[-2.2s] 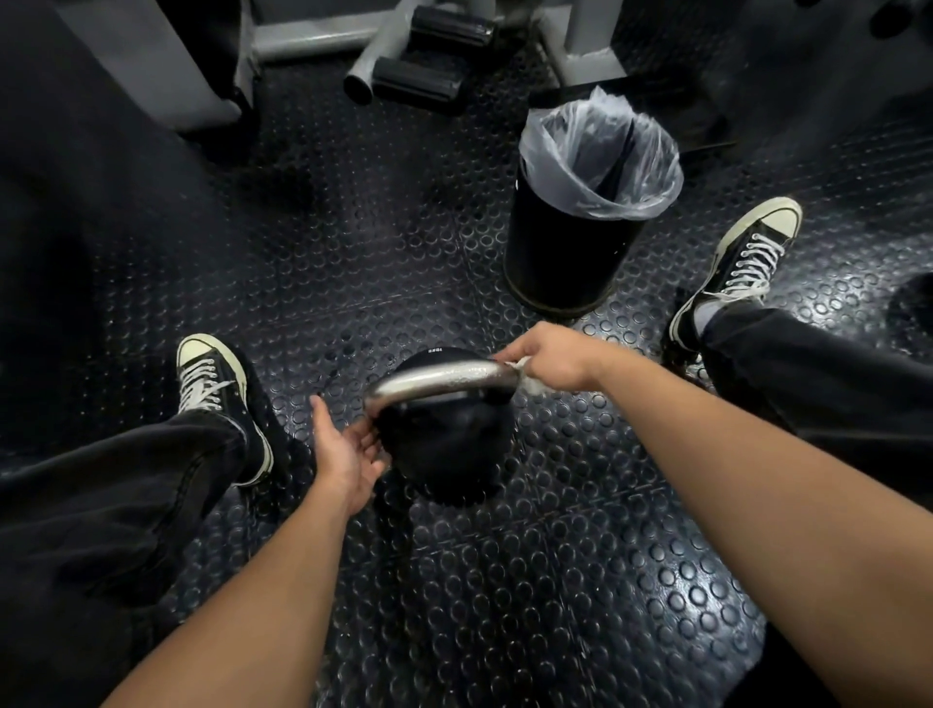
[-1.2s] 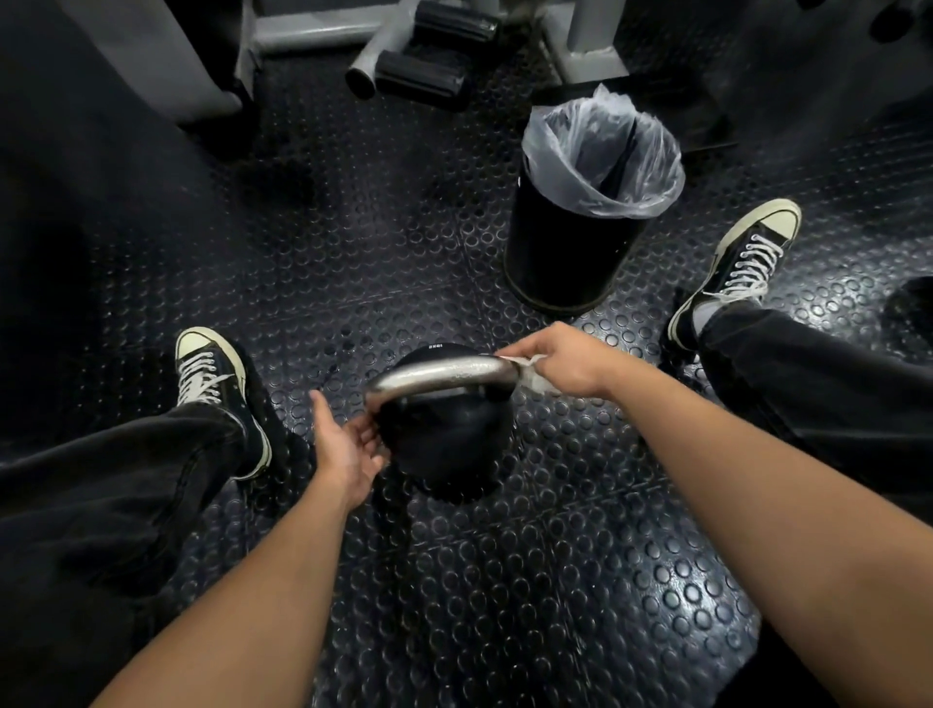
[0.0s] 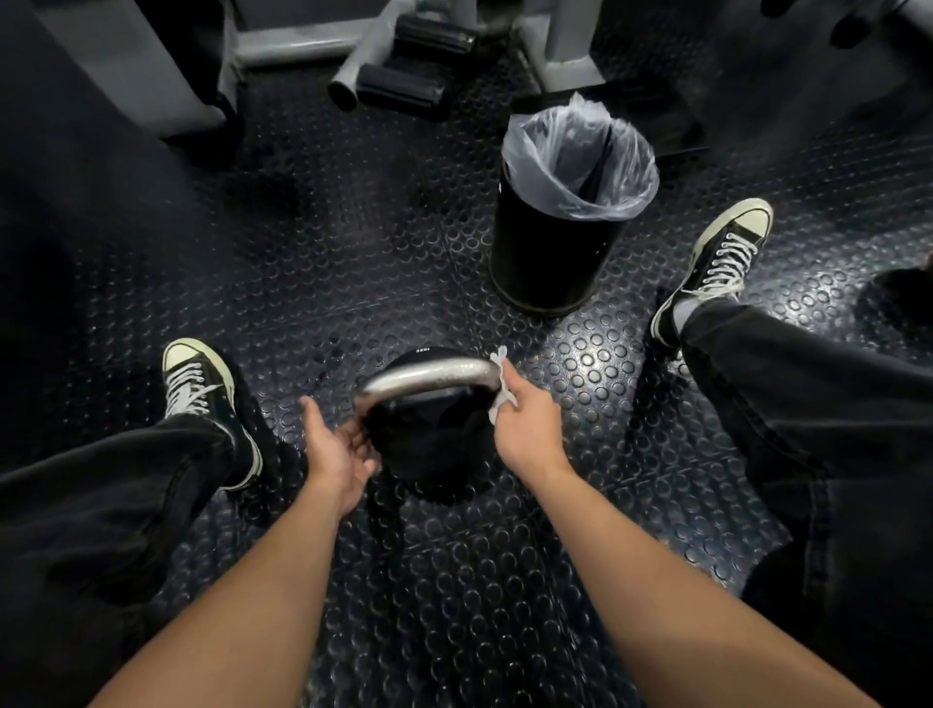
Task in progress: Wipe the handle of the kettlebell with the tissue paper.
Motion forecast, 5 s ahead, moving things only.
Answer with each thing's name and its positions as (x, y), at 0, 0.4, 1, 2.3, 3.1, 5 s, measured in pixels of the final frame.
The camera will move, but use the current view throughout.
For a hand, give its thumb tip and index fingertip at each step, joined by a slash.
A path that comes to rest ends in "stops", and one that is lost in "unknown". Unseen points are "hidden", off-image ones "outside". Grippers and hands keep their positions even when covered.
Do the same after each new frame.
white tissue paper: (501, 388) (497, 398) (496, 397) (478, 406) (484, 399) (489, 400)
right hand: (511, 406)/(506, 356) (500, 423)/(507, 363) (501, 423)/(510, 362) (478, 422)/(506, 380) (489, 417)/(529, 385) (481, 385)/(481, 408)

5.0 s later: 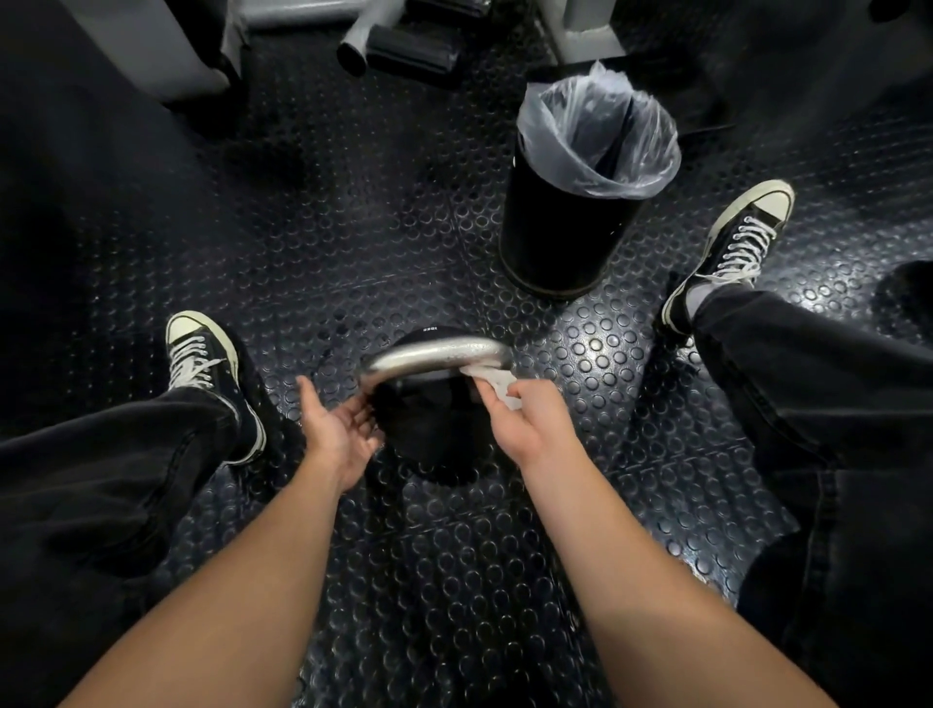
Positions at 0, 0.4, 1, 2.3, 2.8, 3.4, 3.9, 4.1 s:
white tissue paper: (497, 381) (519, 366) (554, 342) (516, 339) (525, 347) (523, 354) (516, 361) (515, 359)

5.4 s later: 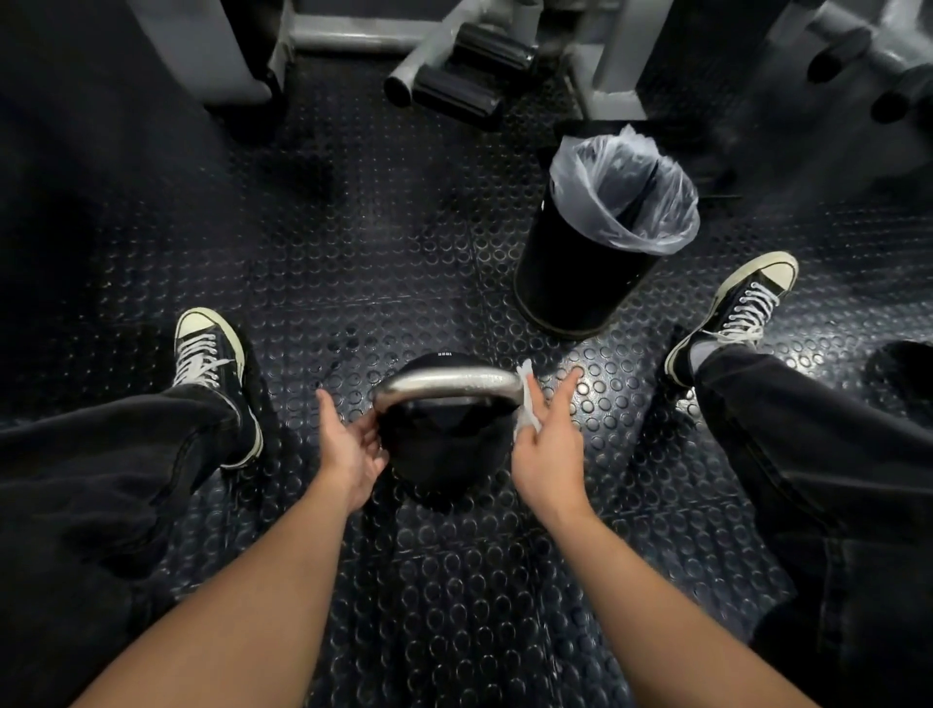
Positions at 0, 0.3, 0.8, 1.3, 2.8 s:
white tissue paper: (525, 401) (523, 390) (517, 409) (498, 418) (485, 424)
right hand: (527, 428)/(574, 367) (520, 427)/(570, 365) (510, 434)/(567, 385) (487, 437)/(554, 387) (490, 439)/(555, 395)

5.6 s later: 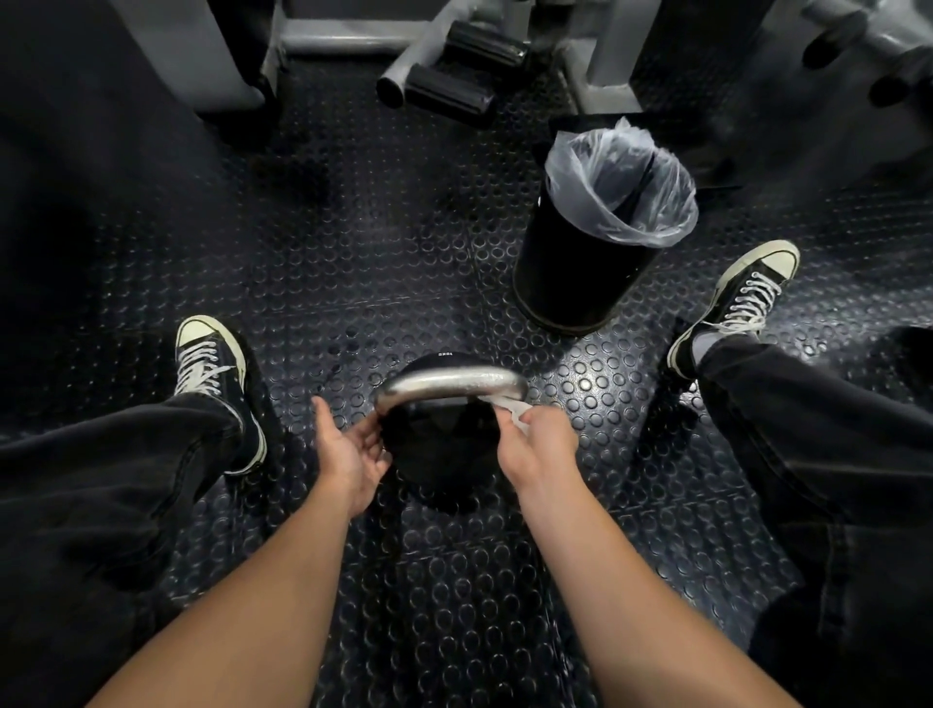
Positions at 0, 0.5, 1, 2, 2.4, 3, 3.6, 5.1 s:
white tissue paper: (510, 407) (510, 407) (510, 406) (509, 409) (517, 386) (530, 348) (525, 370) (529, 380)

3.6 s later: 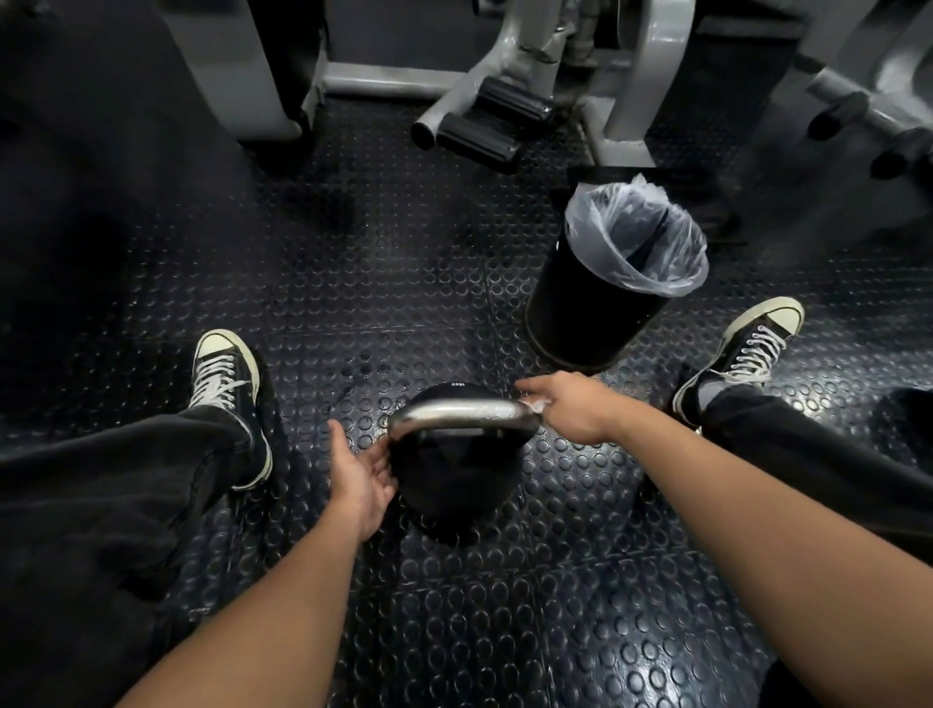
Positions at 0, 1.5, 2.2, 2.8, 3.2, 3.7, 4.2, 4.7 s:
white tissue paper: (536, 406) (541, 416) (539, 431) (534, 433) (537, 428) (531, 422) stops
right hand: (555, 406)/(520, 381) (557, 419)/(517, 392) (547, 457)/(537, 400) (533, 475)/(538, 409) (535, 466)/(544, 404) (533, 472)/(540, 407) (534, 462)/(542, 402) (521, 474)/(535, 409)

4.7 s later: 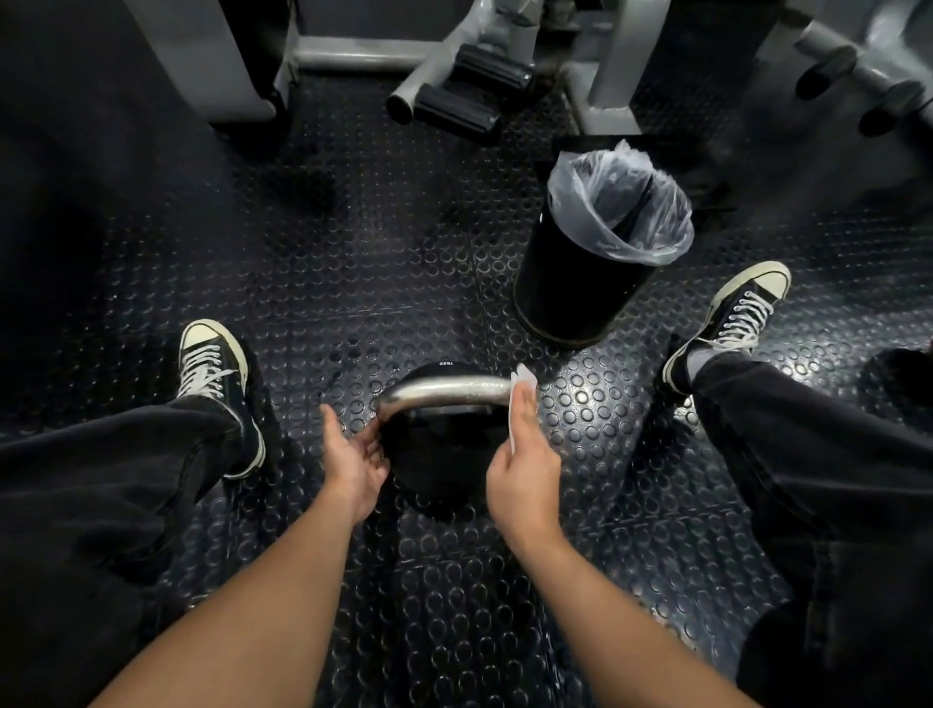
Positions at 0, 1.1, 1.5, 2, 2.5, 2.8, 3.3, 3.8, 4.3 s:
white tissue paper: (516, 396) (518, 405) (513, 405) (522, 393) (517, 412) (512, 417) (519, 407) (501, 420) (501, 424)
right hand: (511, 446)/(522, 382) (514, 422)/(530, 390) (514, 423)/(513, 405) (520, 410)/(519, 398) (511, 420)/(515, 414) (506, 421)/(508, 417) (513, 411)/(515, 414) (507, 413)/(496, 402) (497, 432)/(504, 418)

